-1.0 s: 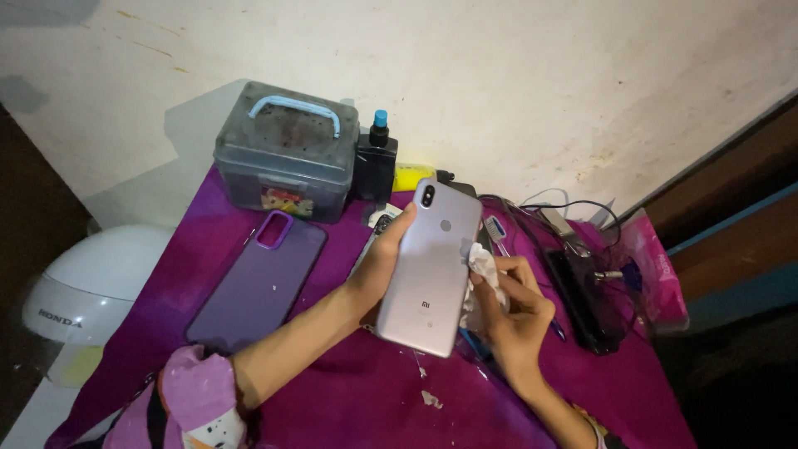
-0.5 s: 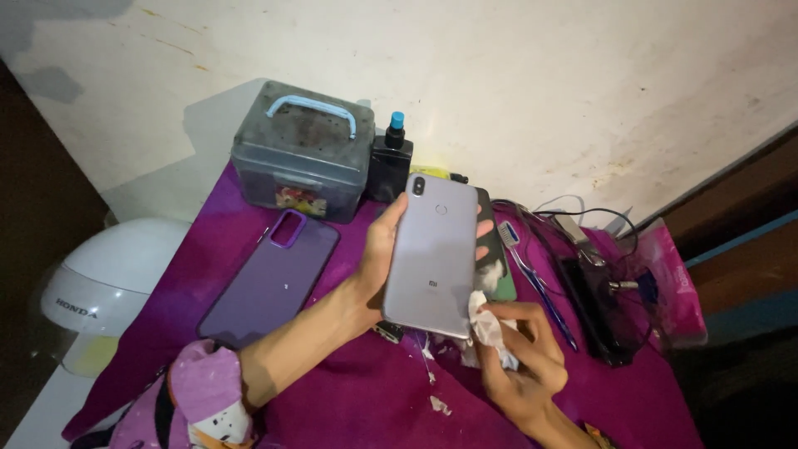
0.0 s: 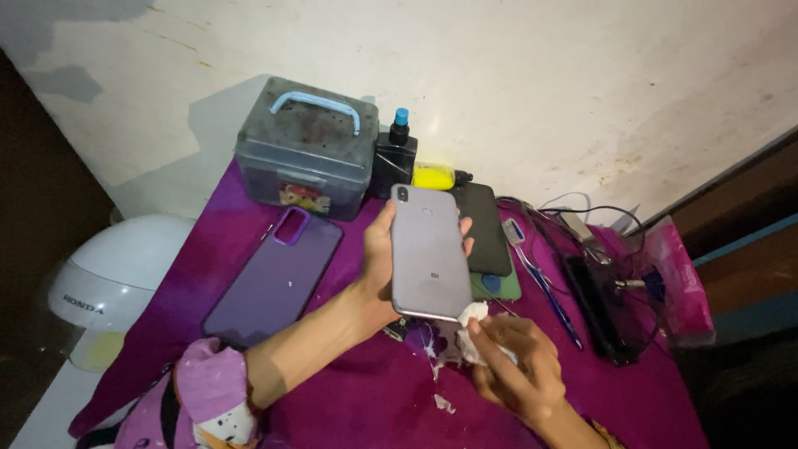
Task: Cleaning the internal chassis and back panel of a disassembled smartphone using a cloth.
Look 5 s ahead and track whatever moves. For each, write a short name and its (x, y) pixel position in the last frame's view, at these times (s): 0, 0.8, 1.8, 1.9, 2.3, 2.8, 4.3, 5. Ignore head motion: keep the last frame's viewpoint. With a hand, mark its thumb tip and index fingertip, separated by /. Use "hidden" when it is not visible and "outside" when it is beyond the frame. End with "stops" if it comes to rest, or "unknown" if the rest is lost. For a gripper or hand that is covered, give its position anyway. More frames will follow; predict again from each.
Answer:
silver Mi smartphone: (430, 253) (433, 242) (439, 301) (436, 296) (441, 293) (440, 299) (455, 293) (435, 264)
crumpled white cloth: (473, 333) (405, 340) (480, 239) (476, 241) (488, 239) (490, 239) (504, 250) (453, 359)
left hand: (394, 197)/(452, 202) (414, 209)/(454, 215) (473, 229)/(503, 231) (472, 224)/(502, 227) (469, 239)/(496, 262) (468, 232)/(494, 274) (448, 220)/(484, 247) (414, 194)/(475, 212)
right hand: (491, 344)/(476, 327) (417, 361)/(406, 337) (482, 245)/(478, 229) (482, 257)/(477, 241) (495, 250)/(485, 239) (496, 250)/(483, 233) (519, 264)/(501, 247) (455, 393)/(446, 367)

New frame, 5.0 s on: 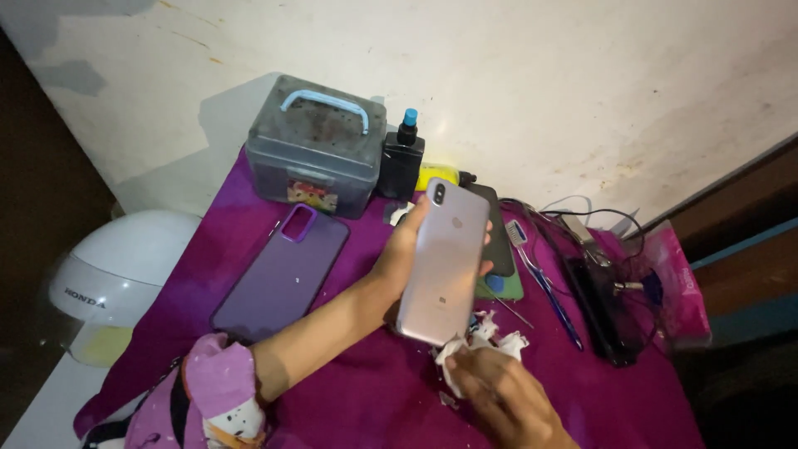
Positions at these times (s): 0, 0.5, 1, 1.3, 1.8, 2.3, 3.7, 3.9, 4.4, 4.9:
silver Mi smartphone: (444, 263) (463, 302) (456, 278) (460, 303) (462, 277) (456, 269) (447, 294) (436, 290) (441, 318) (424, 278)
crumpled white cloth: (461, 357) (498, 266) (461, 337) (481, 271) (456, 336) (436, 346) (413, 346) (405, 383) (460, 279) (428, 362)
left hand: (426, 194)/(484, 214) (465, 233)/(511, 269) (439, 211)/(500, 227) (463, 233)/(508, 256) (445, 218)/(501, 232) (439, 205)/(496, 234) (464, 224)/(485, 211) (445, 205)/(468, 203) (458, 235)/(478, 221) (426, 185)/(452, 217)
right hand: (463, 390)/(454, 365) (521, 307)/(498, 265) (470, 352)/(466, 330) (506, 307)/(488, 279) (467, 361)/(461, 335) (430, 381)/(428, 348) (423, 369)/(406, 341) (427, 392)/(398, 376) (453, 292)/(466, 263) (465, 373)/(429, 362)

